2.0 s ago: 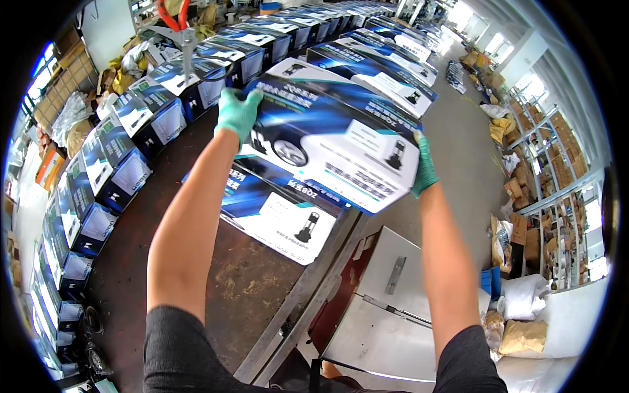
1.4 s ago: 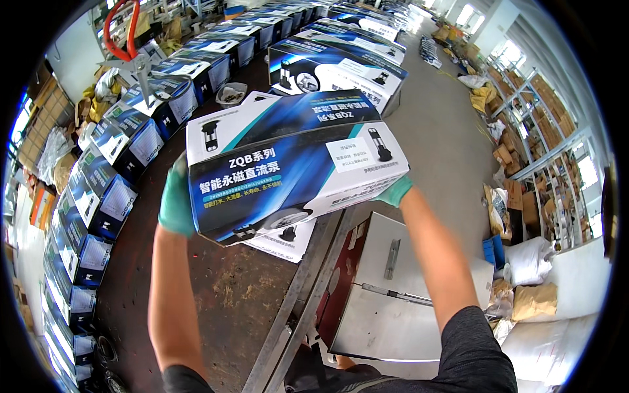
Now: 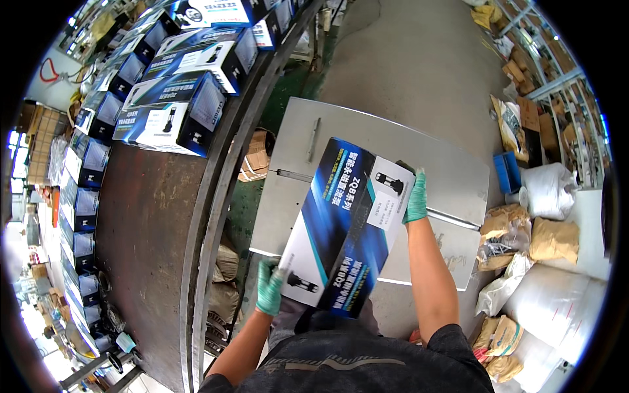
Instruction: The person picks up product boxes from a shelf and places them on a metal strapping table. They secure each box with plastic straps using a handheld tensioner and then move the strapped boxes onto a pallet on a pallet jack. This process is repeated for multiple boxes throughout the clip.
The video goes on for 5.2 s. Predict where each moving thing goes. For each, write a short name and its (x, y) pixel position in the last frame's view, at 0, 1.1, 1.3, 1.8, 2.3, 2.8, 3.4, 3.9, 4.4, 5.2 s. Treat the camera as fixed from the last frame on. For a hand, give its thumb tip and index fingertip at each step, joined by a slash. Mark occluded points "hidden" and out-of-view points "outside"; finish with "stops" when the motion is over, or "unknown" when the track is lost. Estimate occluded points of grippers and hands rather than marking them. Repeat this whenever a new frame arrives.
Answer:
blue and white pump box: (344, 226) (348, 232) (364, 228) (353, 228) (356, 230) (417, 325) (334, 221) (336, 222) (349, 224) (345, 223)
white plastic strap: (447, 218) (447, 218) (447, 218) (424, 208) (434, 210) (442, 40) (297, 166) (276, 125) (283, 134) (299, 156)
left hand: (282, 270)/(279, 263) (287, 270)/(277, 245) (280, 262)/(266, 236) (291, 281)/(286, 254) (294, 282)/(290, 253) (400, 205)/(404, 190) (184, 144)/(185, 134) (238, 171)/(255, 160) (255, 151)/(262, 152) (261, 157)/(262, 160)
right hand: (418, 168)/(396, 164) (399, 155)/(391, 151) (400, 169)/(402, 158) (470, 221)/(474, 223) (486, 227)/(484, 227) (446, 229)/(462, 186) (384, 174)/(404, 165) (388, 174)/(406, 164) (397, 180)/(412, 169) (395, 178)/(410, 167)

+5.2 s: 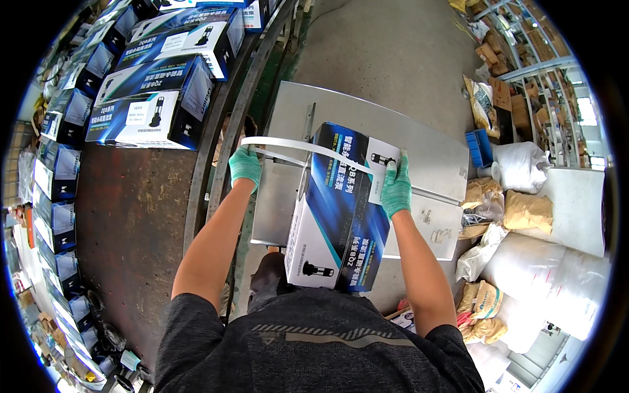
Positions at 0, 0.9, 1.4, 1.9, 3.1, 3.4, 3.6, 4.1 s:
blue and white pump box: (342, 206) (344, 208) (338, 208) (316, 202) (343, 128) (334, 130) stops
white plastic strap: (300, 144) (344, 153) (349, 164) (342, 159) (393, 98) (376, 93) (373, 89) (367, 85)
left hand: (252, 145)/(253, 148) (295, 160)/(299, 148) (275, 214)/(275, 203) (267, 240)/(277, 240) (296, 171)/(284, 164) (287, 170)/(269, 162) stops
right hand: (391, 164)/(403, 152) (397, 165)/(404, 155) (390, 163)/(400, 150) (381, 199)/(378, 190) (366, 192)/(364, 180) (390, 200)/(390, 189) (456, 206)/(462, 204) (470, 204)/(467, 202)

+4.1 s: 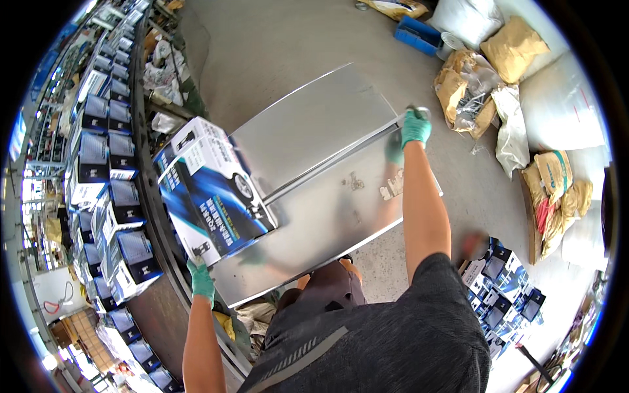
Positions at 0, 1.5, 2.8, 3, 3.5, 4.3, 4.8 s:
blue and white pump box: (214, 192) (203, 198) (210, 191) (211, 190) (204, 195) (207, 198) (237, 207)
white plastic strap: (182, 154) (173, 163) (180, 157) (183, 156) (178, 160) (180, 166) (247, 160)
white plastic strap: (339, 157) (164, 244) (234, 215) (234, 213) (228, 219) (234, 223) (232, 247)
left hand: (200, 255)/(192, 254) (128, 294)/(132, 288) (211, 239)/(212, 234) (207, 237)/(209, 229) (201, 235)/(189, 232) (199, 242)/(189, 239) (190, 230)/(191, 231)
right hand: (408, 109)/(408, 109) (225, 199)/(249, 172) (234, 194)/(255, 170) (232, 197)/(254, 173) (232, 199)/(249, 174) (188, 143)/(195, 126) (273, 157)/(289, 141)

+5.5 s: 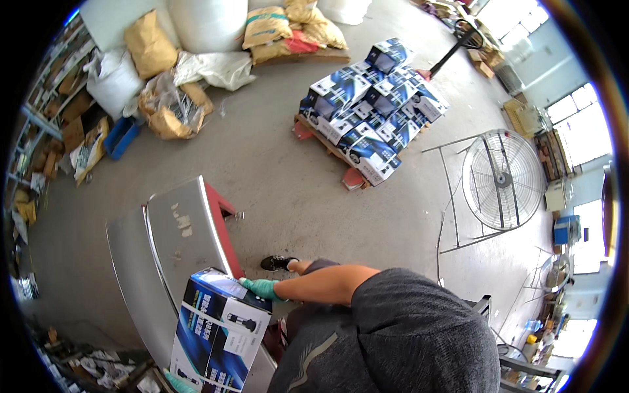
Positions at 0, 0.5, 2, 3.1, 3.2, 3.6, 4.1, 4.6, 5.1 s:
blue and white pump box: (220, 332) (290, 306) (427, 83) (415, 75) stops
white plastic strap: (216, 321) (281, 283) (423, 84) (411, 73) (412, 73) (414, 71) (414, 71) hidden hidden
white plastic strap: (204, 379) (239, 364) (428, 83) (412, 74) (411, 77) (415, 74) (415, 74) hidden hidden
left hand: (163, 367)/(174, 356) (185, 338)/(201, 328) (392, 65)/(388, 77) (394, 66)/(383, 70) (394, 66)/(383, 71) (402, 89)/(390, 92) (439, 252)/(433, 261) (445, 241)/(439, 244) (460, 247)/(457, 245)
right hand: (239, 280)/(239, 297) (332, 253)/(323, 268) (434, 88)/(432, 89) (426, 83)/(420, 85) (426, 86)/(422, 88) (435, 107)/(432, 107) (473, 160)/(473, 165) (422, 121)/(419, 124) (397, 146)/(397, 151)

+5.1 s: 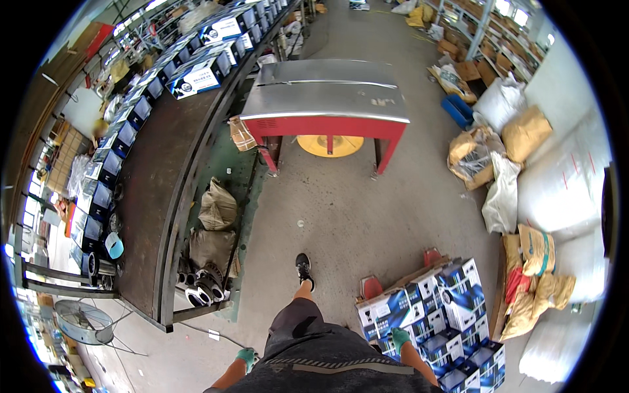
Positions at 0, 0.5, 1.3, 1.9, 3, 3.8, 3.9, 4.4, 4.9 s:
blue and white pump box: (197, 77) (197, 77) (197, 77) (197, 77) (197, 77) (209, 97) (215, 93) (222, 94) (263, 82)
red strapping machine with steel top: (324, 98) (324, 98) (326, 112) (327, 86) (328, 75) (333, 80) stops
left hand: (251, 347)/(255, 348) (232, 219)/(232, 217) (249, 118)/(238, 127) (262, 80)/(251, 87) (266, 57)/(259, 53) (185, 76)/(177, 82) (191, 73)/(182, 79) (182, 87)/(188, 87) (216, 70)/(225, 72)
right hand: (393, 327)/(387, 328) (390, 230)/(389, 229) (410, 128)/(419, 140) (406, 98)/(417, 111) (366, 79)/(368, 75) (309, 73)/(310, 75) (292, 72)/(294, 75) (256, 72)/(253, 77) (302, 64)/(298, 69)

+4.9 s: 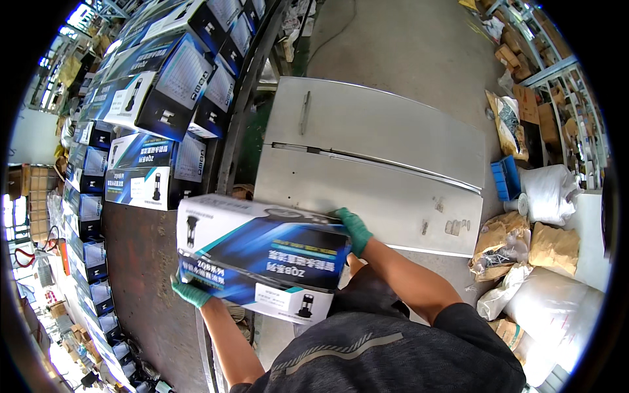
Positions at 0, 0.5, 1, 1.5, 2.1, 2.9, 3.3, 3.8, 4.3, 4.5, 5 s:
blue and white pump box: (262, 257) (366, 199) (375, 197) (352, 190) (335, 188) (337, 186) (337, 186) (335, 190) (336, 188) (332, 189) (331, 182)
white plastic strap: (408, 168) (408, 168) (408, 168) (408, 168) (434, 175) (517, 151) (318, 118) (264, 136) (248, 115) (253, 75) (285, 118)
left hand: (173, 274)/(186, 254) (356, 151)/(337, 125) (297, 229)/(274, 196) (291, 239)/(287, 212) (290, 204)/(278, 175) (399, 210)/(414, 202) (273, 109)/(282, 100) (148, 148)/(147, 129) (146, 149)/(150, 155) (202, 114)/(217, 119) (245, 126)/(250, 123)
right hand: (336, 212)/(326, 216) (408, 229)/(395, 233) (406, 188)/(406, 180) (384, 176)/(384, 170) (420, 186)/(423, 177) (468, 139)/(463, 127) (484, 5)/outside (373, 137)/(392, 134) (379, 136)/(400, 133) stops

